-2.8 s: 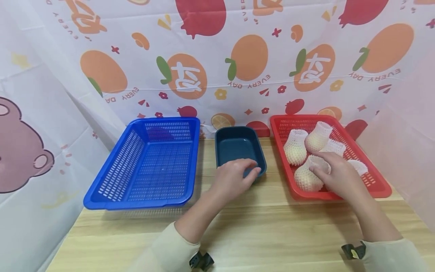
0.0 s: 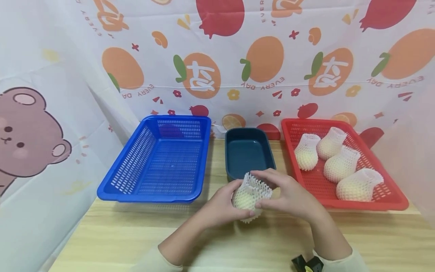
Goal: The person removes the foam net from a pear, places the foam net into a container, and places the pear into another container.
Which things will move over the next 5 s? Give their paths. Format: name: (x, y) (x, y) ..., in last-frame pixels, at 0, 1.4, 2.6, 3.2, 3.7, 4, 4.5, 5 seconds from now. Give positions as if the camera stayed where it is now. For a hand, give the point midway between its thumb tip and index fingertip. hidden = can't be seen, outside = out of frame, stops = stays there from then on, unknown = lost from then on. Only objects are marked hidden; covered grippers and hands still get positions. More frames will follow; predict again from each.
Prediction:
yellow pear: (247, 202) (246, 212) stops
white foam net: (250, 196) (247, 204) (247, 205) (248, 204) (249, 203) (250, 198) (250, 195) (250, 191)
left hand: (242, 199) (238, 200) (239, 196) (241, 195) (239, 197) (238, 192) (238, 190) (242, 192)
right hand: (242, 189) (240, 199) (241, 197) (240, 195) (240, 193) (238, 194) (234, 197) (231, 195)

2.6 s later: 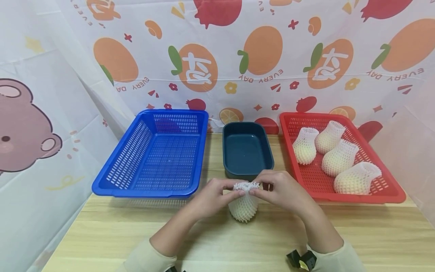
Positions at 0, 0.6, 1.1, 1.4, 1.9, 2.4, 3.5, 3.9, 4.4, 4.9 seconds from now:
white foam net: (243, 201) (244, 200) (244, 199) (244, 194) (244, 191) (246, 187) (242, 187) (235, 179) (230, 176) (233, 172)
left hand: (236, 191) (238, 191) (237, 192) (235, 187) (235, 185) (239, 188) (241, 182) (230, 177) (224, 174) (220, 168)
right hand: (238, 193) (237, 191) (237, 188) (235, 189) (231, 192) (229, 191) (226, 190) (222, 189) (223, 189) (232, 182)

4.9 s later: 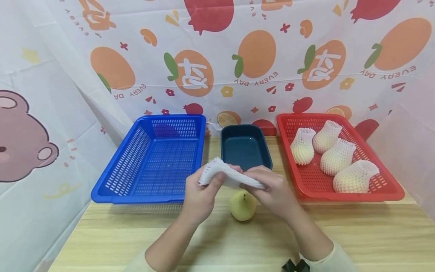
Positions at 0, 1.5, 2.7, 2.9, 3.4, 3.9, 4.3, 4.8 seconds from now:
white foam net: (230, 174) (248, 153) (243, 164) (239, 163) (246, 162) (243, 166) stops
left hand: (217, 170) (220, 153) (235, 171) (235, 170) (235, 169) (237, 183) (236, 197) (238, 196)
right hand: (230, 184) (247, 147) (239, 153) (235, 160) (236, 167) (235, 167) (234, 167) (233, 163)

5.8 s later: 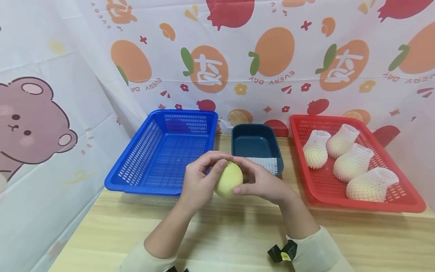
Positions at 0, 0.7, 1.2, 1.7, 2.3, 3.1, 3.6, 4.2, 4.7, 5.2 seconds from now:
yellow pear: (228, 180) (211, 166) (178, 168) (191, 176) stops
yellow pear: (365, 190) (365, 190) (365, 190) (365, 190) (365, 190) (365, 190) (365, 190) (365, 190) (366, 187) (371, 180)
white foam net: (370, 187) (370, 187) (370, 187) (370, 187) (370, 187) (370, 187) (370, 187) (370, 187) (371, 183) (376, 176)
left hand: (217, 160) (208, 158) (175, 164) (184, 179) (183, 179) (185, 170) (228, 162) (308, 191) stops
right hand: (217, 173) (199, 165) (180, 176) (180, 179) (180, 183) (189, 178) (251, 164) (366, 159) (362, 172) (373, 161)

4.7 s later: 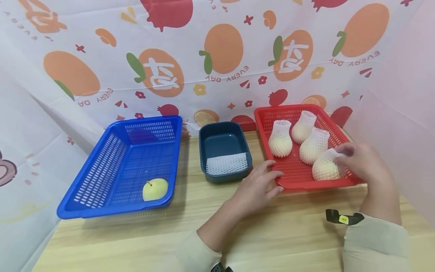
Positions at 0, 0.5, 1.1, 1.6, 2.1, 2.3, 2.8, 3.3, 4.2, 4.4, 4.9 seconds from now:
yellow pear: (327, 170) (328, 163) (286, 167) (240, 194) (228, 207) stops
white foam net: (330, 166) (331, 159) (290, 163) (240, 191) (227, 203) (226, 203) (226, 203) (223, 200) (221, 173) (213, 166) (223, 156)
left hand: (273, 183) (273, 183) (270, 167) (236, 185) (222, 202) (219, 201) (213, 195) (213, 190) (213, 171) (203, 165) (201, 162)
right hand: (322, 156) (328, 146) (289, 152) (230, 180) (214, 192) (212, 195) (221, 195) (217, 190) (209, 184) (208, 175) (228, 150)

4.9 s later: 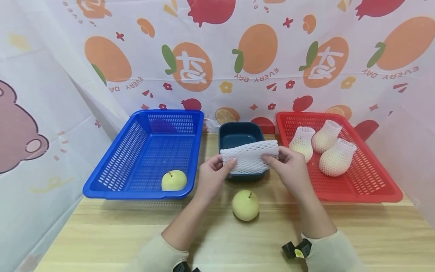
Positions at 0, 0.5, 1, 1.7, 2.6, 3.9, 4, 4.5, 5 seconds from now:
yellow pear: (245, 206) (245, 207) (238, 206) (236, 206) (236, 210) (192, 165) (186, 165) (143, 160) (143, 176)
white foam net: (249, 156) (244, 139) (241, 140) (237, 146) stops
left hand: (225, 160) (244, 200) (236, 201) (236, 201) (236, 200) (187, 156) (183, 157) (139, 153) (138, 172)
right hand: (253, 152) (246, 137) (239, 136) (236, 138) (224, 149) (182, 165) (177, 164) (156, 175) (155, 185)

